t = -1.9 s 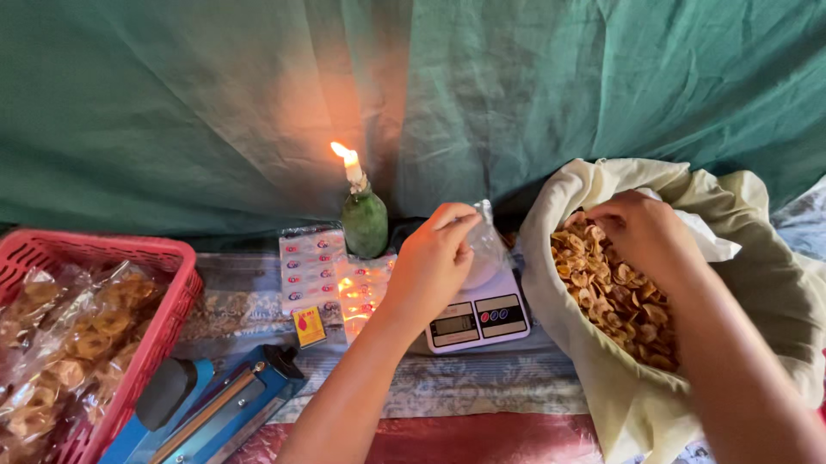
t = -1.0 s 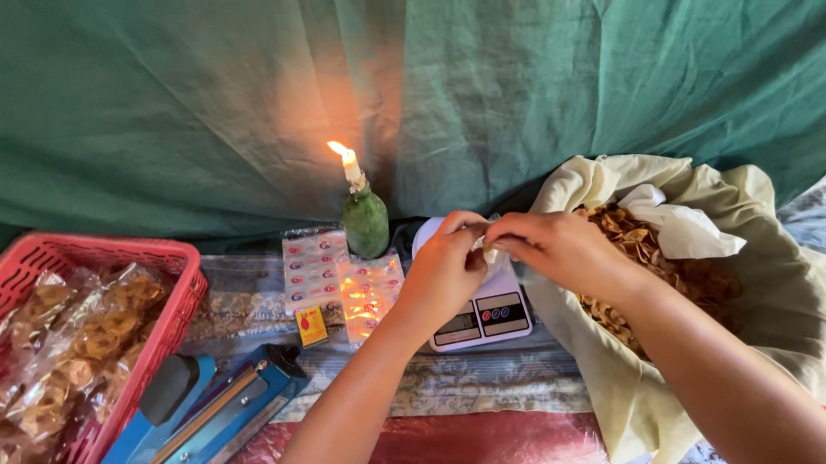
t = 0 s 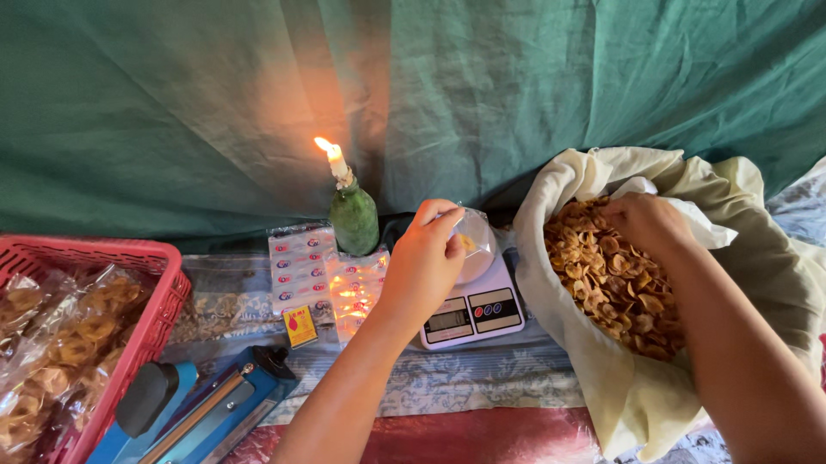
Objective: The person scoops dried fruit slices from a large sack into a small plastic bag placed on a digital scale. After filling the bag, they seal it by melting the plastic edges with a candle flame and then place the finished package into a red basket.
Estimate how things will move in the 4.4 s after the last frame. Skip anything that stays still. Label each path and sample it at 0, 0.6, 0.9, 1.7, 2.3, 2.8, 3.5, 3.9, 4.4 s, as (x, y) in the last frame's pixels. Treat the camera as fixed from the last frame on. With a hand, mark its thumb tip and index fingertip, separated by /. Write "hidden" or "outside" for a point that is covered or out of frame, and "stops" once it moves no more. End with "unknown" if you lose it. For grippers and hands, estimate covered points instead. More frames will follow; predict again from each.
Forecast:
right hand: (608, 219)/(601, 211) (607, 216)/(604, 205) (555, 217)/(547, 213) (564, 231)/(561, 220) (572, 236)/(564, 224) (571, 232)/(568, 230) (603, 231)/(606, 216) (608, 223)/(612, 216) (500, 255)/(479, 242)

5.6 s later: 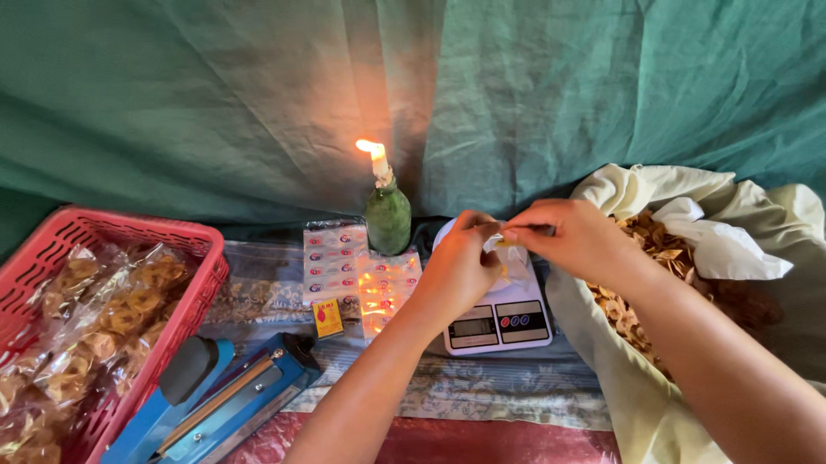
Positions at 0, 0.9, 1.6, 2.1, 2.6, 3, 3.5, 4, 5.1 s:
right hand: (512, 237)/(509, 230) (620, 250)/(616, 245) (568, 235)/(567, 226) (652, 253)/(650, 242) (641, 270)/(635, 260) (610, 268)/(618, 256) (614, 254)/(606, 245) (644, 232)/(636, 230) (631, 249)/(620, 232)

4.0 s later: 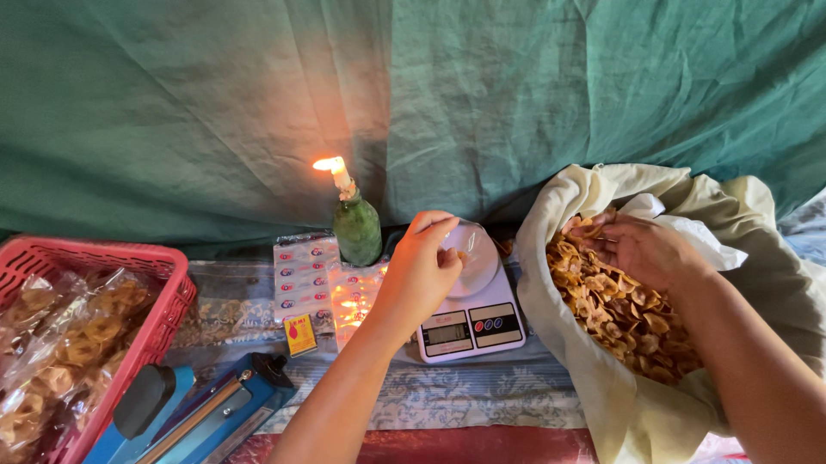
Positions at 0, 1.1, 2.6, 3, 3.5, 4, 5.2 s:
left hand: (454, 251)/(457, 222) (455, 253)/(457, 222) (461, 256)/(465, 226) (463, 259)/(468, 228) (460, 259)/(465, 227) (468, 262)/(477, 232) (468, 256)/(475, 227)
right hand: (606, 228)/(599, 226) (597, 245)/(585, 229) (608, 263)/(603, 256) (492, 239)/(484, 217) (611, 267)/(608, 251) (509, 238)/(501, 225) (499, 232)/(494, 217)

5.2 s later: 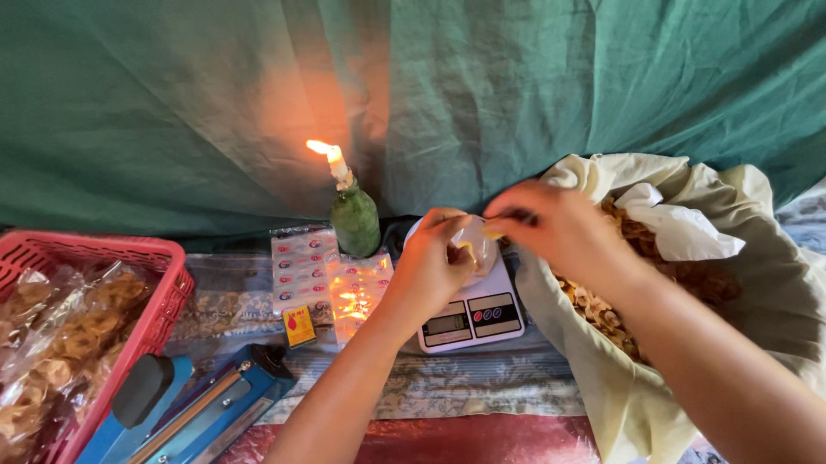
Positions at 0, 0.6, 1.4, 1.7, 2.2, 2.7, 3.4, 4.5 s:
right hand: (497, 225)/(492, 210) (609, 273)/(627, 260) (614, 259)/(614, 257) (506, 228)/(502, 206) (606, 269)/(608, 261) (593, 235)/(580, 224) (522, 221)/(511, 203) (494, 225)/(486, 206)

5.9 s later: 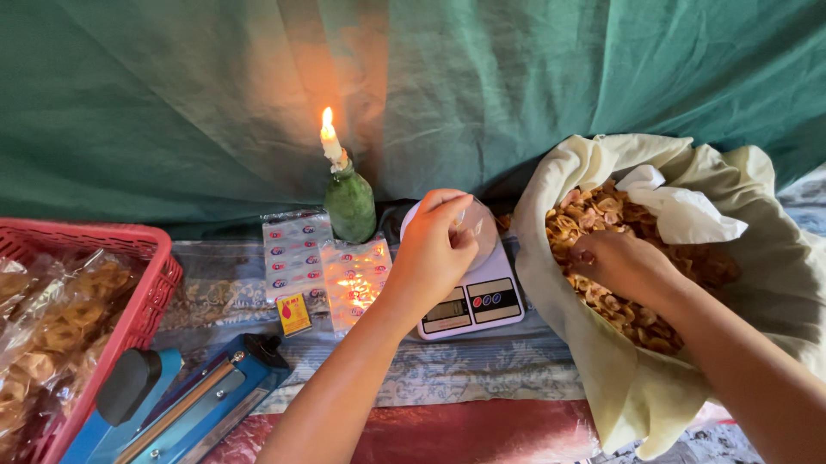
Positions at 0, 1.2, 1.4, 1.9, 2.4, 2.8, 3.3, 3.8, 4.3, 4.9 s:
right hand: (577, 271)/(577, 257) (617, 239)/(608, 223) (622, 236)/(617, 234) (548, 210)/(541, 196) (590, 236)/(596, 226) (612, 249)/(609, 237) (527, 200)/(516, 179) (594, 254)/(605, 231) (633, 284)/(634, 264) (614, 233)/(605, 219)

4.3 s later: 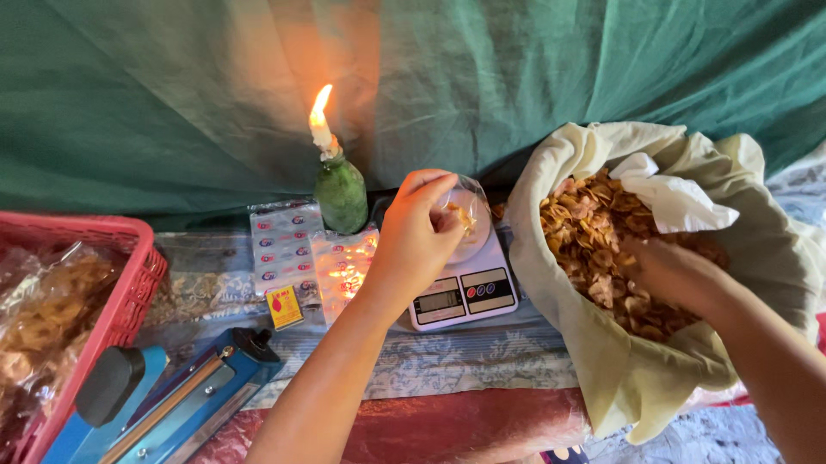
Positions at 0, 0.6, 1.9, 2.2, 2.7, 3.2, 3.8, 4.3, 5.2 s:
small clear plastic bag: (465, 214) (474, 217) (469, 220) (470, 222) (450, 218) (453, 226) (457, 230) (469, 227) (466, 229)
left hand: (455, 216)/(456, 181) (465, 220)/(466, 187) (463, 224)/(466, 187) (457, 219)/(457, 188) (431, 207)/(427, 183) (438, 248)/(427, 230) (439, 267)/(449, 260) (452, 238)/(454, 239) (444, 217)/(452, 196)
right hand: (620, 273)/(620, 253) (602, 222)/(594, 208) (569, 219)/(561, 205) (497, 204)/(477, 178) (481, 193)/(478, 193) (497, 224)/(469, 220) (590, 225)/(575, 203) (611, 249)/(610, 240) (631, 201)/(614, 202)

